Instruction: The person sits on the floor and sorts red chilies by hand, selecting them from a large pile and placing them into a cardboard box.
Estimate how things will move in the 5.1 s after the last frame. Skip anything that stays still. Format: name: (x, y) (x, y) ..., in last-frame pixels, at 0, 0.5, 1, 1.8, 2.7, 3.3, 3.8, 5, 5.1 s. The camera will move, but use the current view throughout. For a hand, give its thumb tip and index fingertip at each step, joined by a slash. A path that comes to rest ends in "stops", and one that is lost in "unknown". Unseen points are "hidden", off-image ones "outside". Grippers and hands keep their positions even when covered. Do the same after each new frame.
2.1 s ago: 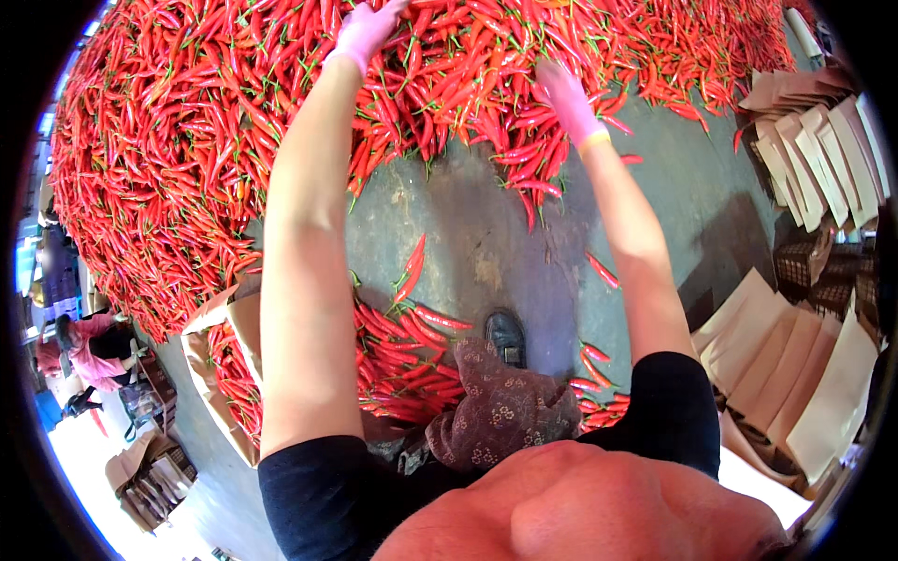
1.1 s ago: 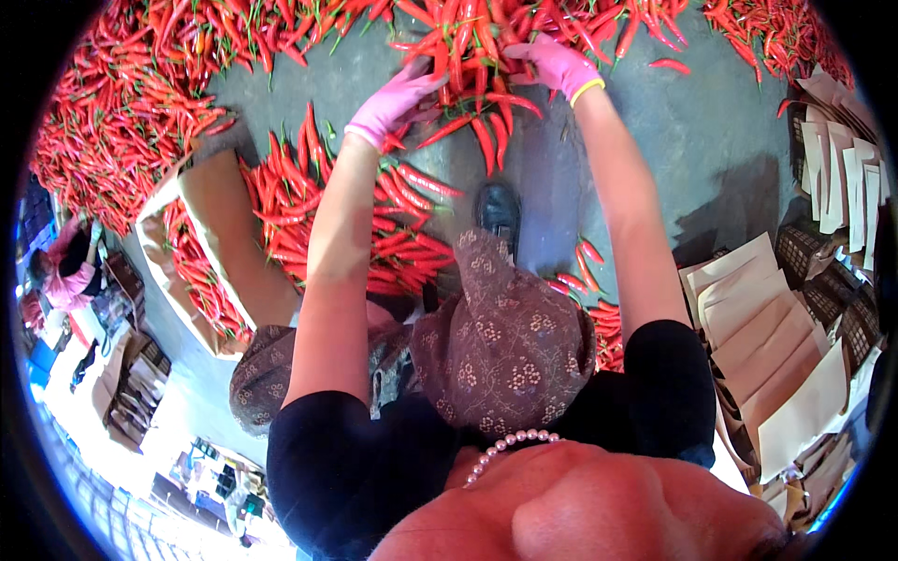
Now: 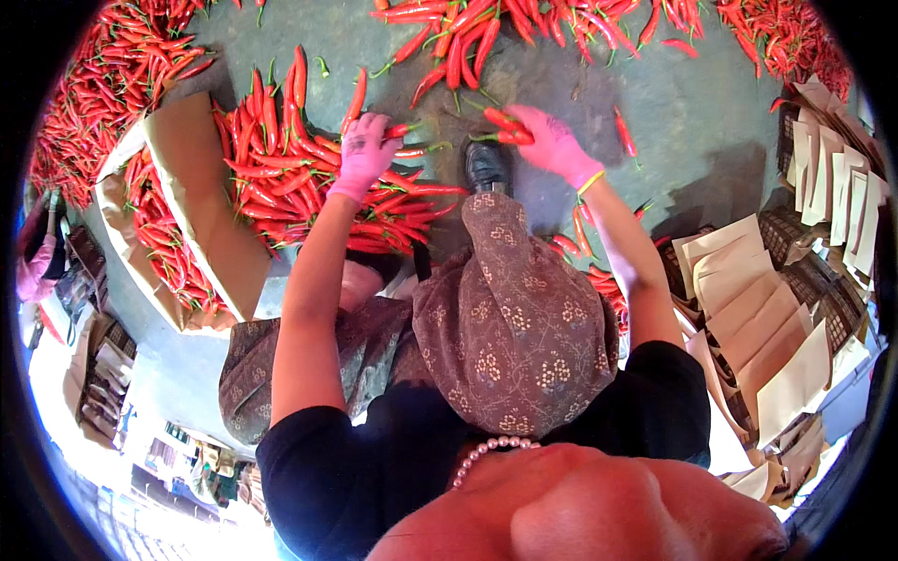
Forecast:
handful of red chilies: (393, 132) (427, 75) (342, 106) (323, 60) (440, 117) (405, 123) (384, 23) (376, 41) (363, 47)
handful of red chilies: (508, 128) (456, 71) (423, 62) (589, 198) (542, 116) (554, 170) (516, 112) (472, 72) (471, 72)
left hand: (397, 136)/(388, 121) (440, 89)/(419, 69) (362, 122)/(355, 110) (341, 66)/(338, 62) (442, 119)/(465, 96) (408, 129)/(429, 93) (374, 32)/(368, 12) (371, 59)/(360, 37) (365, 63)/(350, 41)
right hand: (515, 131)/(508, 103) (450, 90)/(467, 57) (438, 74)/(436, 53) (581, 202)/(596, 178) (521, 140)/(532, 101) (544, 188)/(563, 155) (515, 134)/(526, 99) (457, 89)/(467, 62) (457, 90)/(466, 64)

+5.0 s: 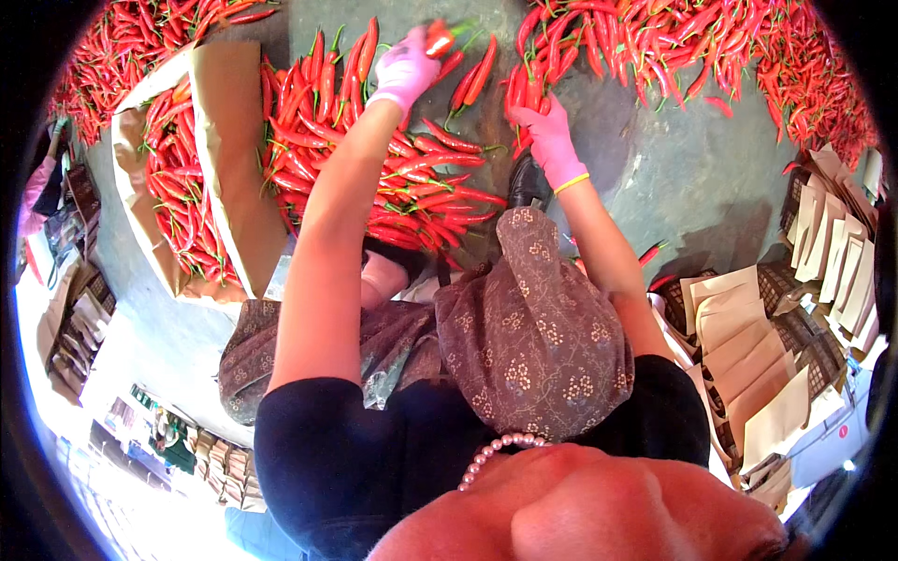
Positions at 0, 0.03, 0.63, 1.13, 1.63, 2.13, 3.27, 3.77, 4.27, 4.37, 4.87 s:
handful of red chilies: (438, 39) (424, 42) (160, 140) hidden hidden hidden hidden hidden hidden hidden hidden
handful of red chilies: (526, 93) (525, 92) (173, 138) hidden hidden hidden hidden hidden hidden hidden hidden
bunch of red chilies: hidden hidden hidden (578, 36) (501, 28) (506, 57) (526, 84) (526, 84) (526, 84) (526, 84) hidden
small bunch of red chilies: hidden hidden hidden hidden hidden hidden hidden (470, 116) (508, 107) (515, 105) (550, 99)
left hand: (429, 56)/(422, 32) (422, 59)/(411, 33) (141, 131)/(136, 114) (266, 26)/outside (494, 41)/(470, 8) (385, 79)/(361, 56) (420, 123)/(422, 111) (393, 96)/(392, 92) (484, 78)/(476, 59) (492, 74)/(474, 56) (416, 83)/(398, 66)
right hand: (510, 106)/(522, 82) (509, 107)/(520, 83) (171, 155)/(170, 109) (600, 64)/(631, 46) (503, 62)/(543, 17) (558, 59)/(575, 30) (522, 14)/outside (480, 127)/(483, 108) (563, 34)/(565, 18) (579, 53)/(584, 31) (553, 113)/(567, 88)

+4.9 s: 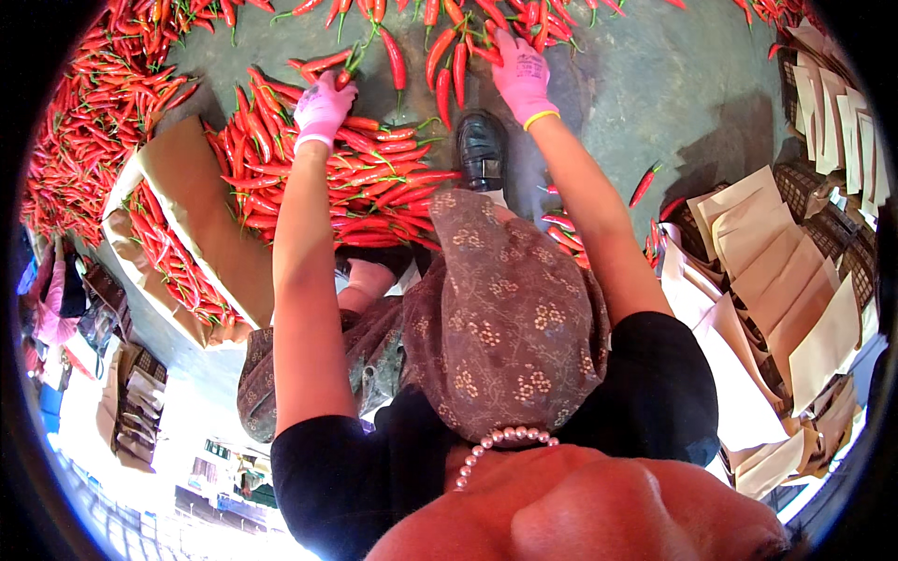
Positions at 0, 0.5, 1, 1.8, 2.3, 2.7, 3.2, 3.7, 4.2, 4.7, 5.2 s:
small bunch of red chilies: (487, 49) (510, 71) (560, 29) (536, 40) (525, 48) (525, 128) (537, 68) (459, 73) hidden hidden hidden
small bunch of red chilies: (341, 76) (429, 50) (375, 89) (425, 79) (430, 48) (411, 53) (423, 80) (440, 31) hidden hidden hidden
large bunch of red chilies: hidden hidden hidden hidden hidden hidden hidden outside outside (379, 8) (123, 267)
left hand: (351, 84)/(331, 76) (431, 84)/(433, 73) (386, 97)/(380, 76) (406, 84)/(424, 60) (432, 58)/(419, 31) (420, 65)/(412, 38) (421, 89)/(417, 71) (413, 46)/(419, 21) outside (364, 10)/outside (129, 257)/(121, 235)
right hand: (496, 62)/(500, 32) (529, 85)/(524, 59) (557, 42)/(560, 23) (539, 47)/(541, 22) (534, 61)/(539, 29) (543, 131)/(531, 115) (536, 72)/(534, 50) (479, 72)/(458, 58) (379, 30)/(388, 4) (378, 21)/outside (151, 263)/(137, 212)

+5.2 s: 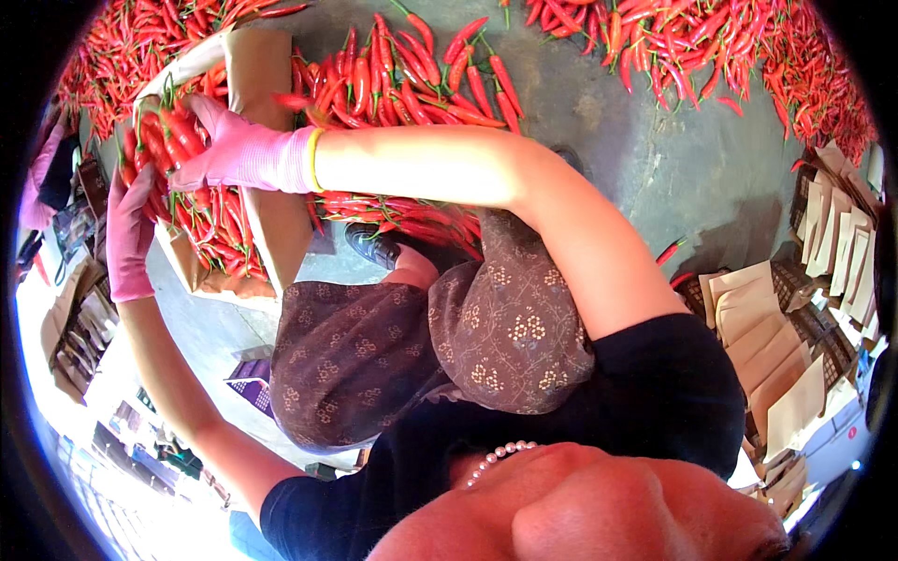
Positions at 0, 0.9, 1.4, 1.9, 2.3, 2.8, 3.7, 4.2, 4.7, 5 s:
large bunch of red chilies: (163, 147) (211, 156) (217, 148) (201, 123) stops
bunch of red chilies: hidden (612, 24) outside (514, 25) (510, 40) (510, 40) (510, 40) (510, 40) (512, 50) (517, 56)
small bunch of red chilies: hidden hidden hidden (575, 35) (567, 62) (595, 45) outside (534, 4) (534, 39) (587, 75)
small bunch of red chilies: hidden hidden hidden hidden hidden hidden (422, 37) (442, 26) (460, 16) (432, 18)
left hand: (163, 145)/(162, 119) (207, 165)/(165, 172) (247, 123)/(217, 105) (203, 183)/(191, 177) (190, 151)/(169, 136) (205, 113)/(175, 91) (432, 54)/(421, 36) outside (451, 29)/(441, 11) (434, 32)/(423, 14)
right hand: (205, 156)/(207, 94) (379, 84)/(375, 60) outside (568, 47)/(571, 35) (570, 78)/(567, 68) (583, 57)/(586, 45) outside (554, 17)/(550, 4) (550, 52)/(539, 33) (585, 89)/(594, 67)

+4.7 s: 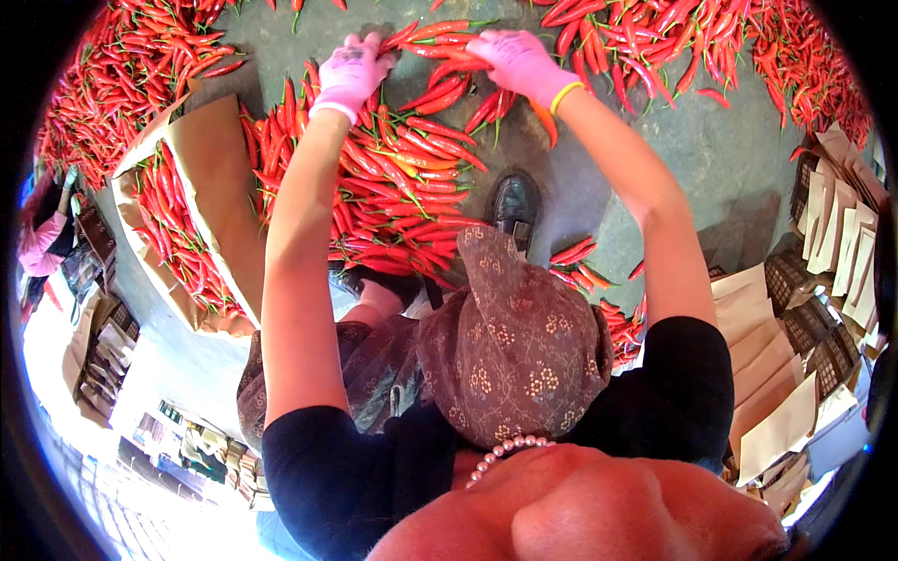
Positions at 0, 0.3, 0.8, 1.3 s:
bunch of red chilies: (452, 70) (460, 74) (472, 85) (465, 63)
small bunch of red chilies: (474, 53) (539, 82) (524, 99) (493, 52)
small bunch of red chilies: (394, 41) (364, 49) (448, 41) (442, 32)
left hand: (386, 58)/(374, 38) (367, 66)/(356, 46) (442, 63)/(435, 35) (443, 48)/(452, 38)
right hand: (492, 65)/(478, 45) (537, 100)/(546, 72) (498, 111)/(521, 81) (456, 84)/(479, 31)

